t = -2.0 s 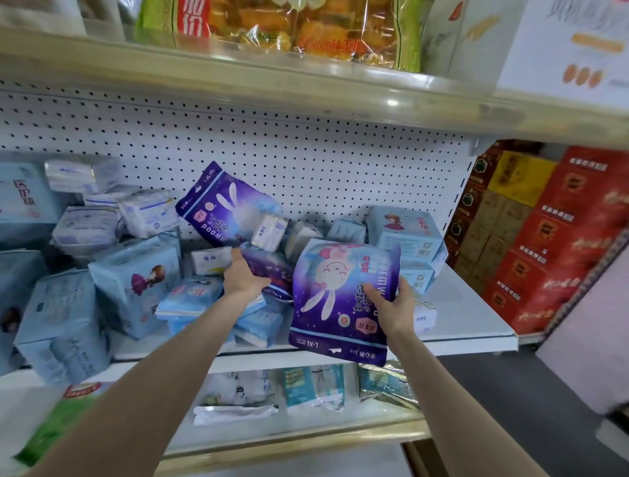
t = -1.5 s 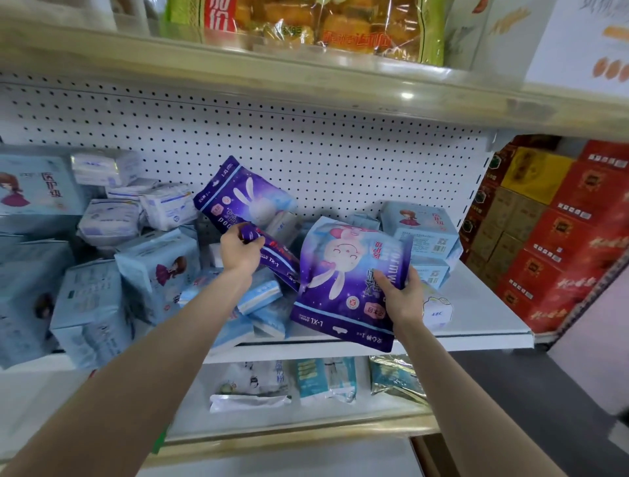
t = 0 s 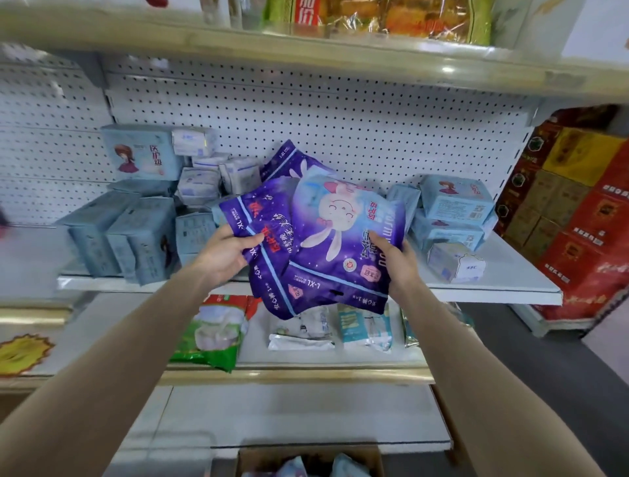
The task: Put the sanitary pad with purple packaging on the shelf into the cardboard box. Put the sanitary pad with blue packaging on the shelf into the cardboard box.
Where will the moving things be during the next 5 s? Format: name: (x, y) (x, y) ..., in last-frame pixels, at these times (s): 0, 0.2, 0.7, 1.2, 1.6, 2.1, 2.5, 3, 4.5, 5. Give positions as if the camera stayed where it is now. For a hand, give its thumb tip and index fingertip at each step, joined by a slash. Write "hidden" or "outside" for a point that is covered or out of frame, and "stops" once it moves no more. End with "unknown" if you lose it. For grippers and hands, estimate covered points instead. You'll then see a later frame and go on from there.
purple rabbit sanitary pad pack: (344, 239) (341, 261) (399, 351) (397, 443) outside stops
purple sanitary pad pack: (267, 244) (259, 267) (320, 377) (322, 465) outside stops
light blue sanitary pad pack: (90, 231) (90, 231) (90, 231) (90, 231) (90, 231) (90, 231) (90, 231) (90, 231) (90, 237) (52, 229)
light blue sanitary pad pack: (143, 238) (143, 238) (143, 238) (143, 238) (143, 238) (143, 238) (143, 238) (143, 238) (128, 243) (100, 237)
left hand: (264, 238)/(269, 224) (258, 255)/(265, 241) (295, 339)/(304, 322) (303, 443)/(309, 417) (267, 449)/(238, 431) (293, 381)/(274, 365) (246, 295)/(222, 282) (145, 226)/(130, 221) (83, 246)/(75, 242) (41, 251)/(32, 238)
right hand: (366, 236)/(376, 235) (362, 252)/(369, 249) (395, 321)/(393, 314) (401, 410)/(404, 404) (384, 426)/(397, 414) (355, 359)/(360, 356) (317, 278)/(322, 279) (216, 212)/(230, 218) (92, 249)/(134, 223) (65, 248)/(103, 219)

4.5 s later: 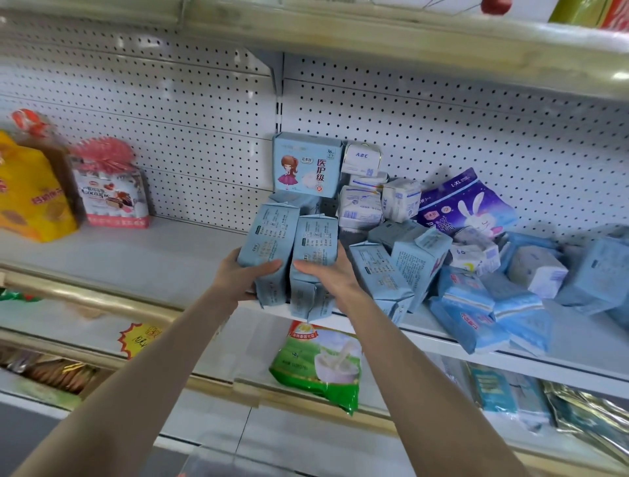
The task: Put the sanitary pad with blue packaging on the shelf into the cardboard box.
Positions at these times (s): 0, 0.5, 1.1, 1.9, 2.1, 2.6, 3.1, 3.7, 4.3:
light blue sanitary pad pack: (268, 248) (253, 242) (400, 265) outside outside outside outside outside outside
light blue sanitary pad pack: (313, 264) (306, 266) (583, 375) outside outside outside outside outside outside
left hand: (281, 265)/(266, 255) (263, 272)/(251, 254) (415, 307)/(375, 269) outside outside outside outside outside outside
right hand: (290, 269)/(318, 242) (283, 271)/(308, 239) (441, 303)/(460, 250) outside outside outside outside outside outside

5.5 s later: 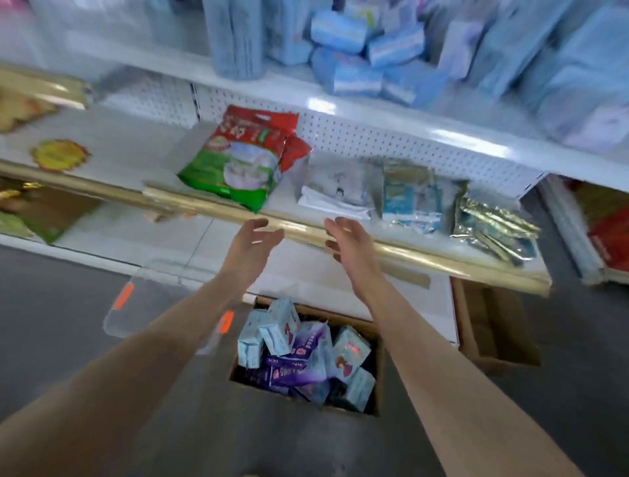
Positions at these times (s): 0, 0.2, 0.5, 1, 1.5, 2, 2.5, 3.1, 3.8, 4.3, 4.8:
light blue sanitary pad pack: (234, 37) (234, 37) (234, 37) (234, 37) outside outside outside outside outside (332, 228) (329, 328)
light blue sanitary pad pack: (290, 30) (290, 30) (290, 30) (290, 30) (290, 30) outside outside outside outside (404, 227) (375, 329)
left hand: (282, 229)/(271, 221) (318, 80)/(290, 78) outside outside outside outside outside outside outside (351, 205)/(328, 179) (332, 316)/(320, 299)
right hand: (322, 219)/(328, 219) (374, 68)/(374, 83) outside outside outside outside outside outside outside (415, 215)/(461, 189) (367, 323)/(397, 315)

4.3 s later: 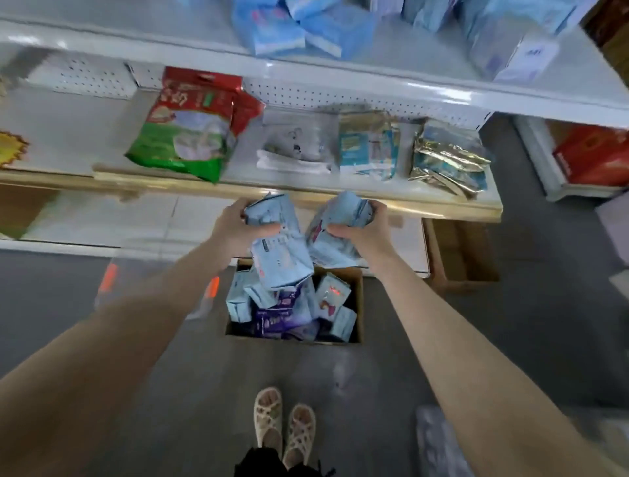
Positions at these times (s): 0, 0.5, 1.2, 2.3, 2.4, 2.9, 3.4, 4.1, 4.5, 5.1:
light blue sanitary pad pack: (278, 241) (304, 310) (324, 324) (328, 334) stops
light blue sanitary pad pack: (337, 229) (339, 303) (343, 311) (342, 302) stops
left hand: (282, 227)/(266, 210) (302, 303)/(293, 291) (321, 320)/(309, 308) (327, 275)/(317, 269) (327, 257)/(317, 250) (314, 88)/(295, 76) outside outside outside outside
right hand: (325, 227)/(358, 203) (331, 304)/(356, 294) (346, 311)/(357, 314) (351, 274)/(356, 276) (353, 256)/(358, 259) (371, 84)/(370, 93) outside outside outside outside

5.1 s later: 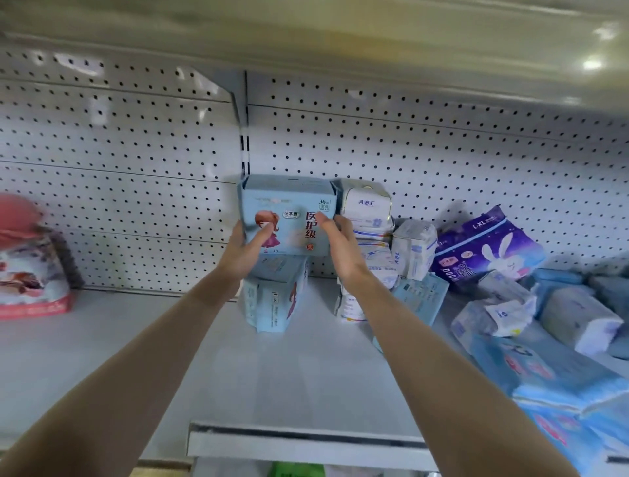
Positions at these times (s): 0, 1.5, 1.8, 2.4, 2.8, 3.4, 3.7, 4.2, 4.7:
light blue sanitary pad pack: (288, 215) (370, 244) (409, 271) (461, 307) outside outside outside outside outside
light blue sanitary pad pack: (275, 292) (261, 298) (265, 291) (297, 314) outside outside outside outside outside
left hand: (272, 221)/(269, 218) (293, 280)/(262, 264) (297, 293)/(273, 280) (290, 285)/(241, 290) outside outside outside outside outside
right hand: (316, 209)/(331, 210) (403, 232)/(417, 235) (444, 260)/(455, 264) (518, 307)/(527, 307) outside outside outside outside outside

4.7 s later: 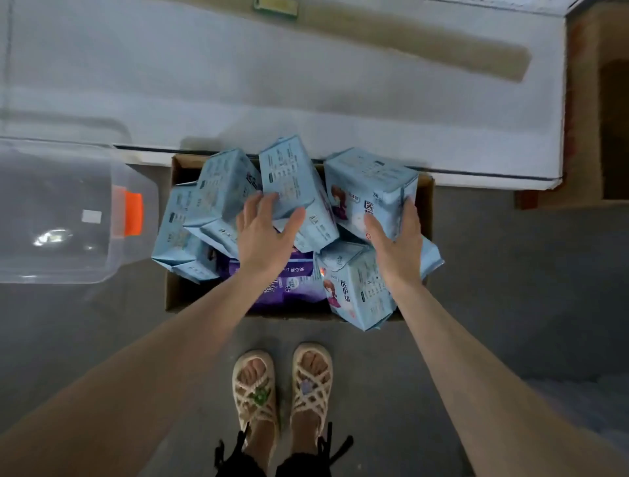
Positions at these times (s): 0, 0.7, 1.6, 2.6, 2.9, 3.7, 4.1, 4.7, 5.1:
light blue sanitary pad pack: (370, 194) (430, 258) stops
light blue sanitary pad pack: (298, 193) (300, 254) stops
left hand: (298, 206)/(272, 193) (321, 177)/(289, 156) unknown
right hand: (362, 212)/(408, 193) (425, 161)/(446, 153) unknown

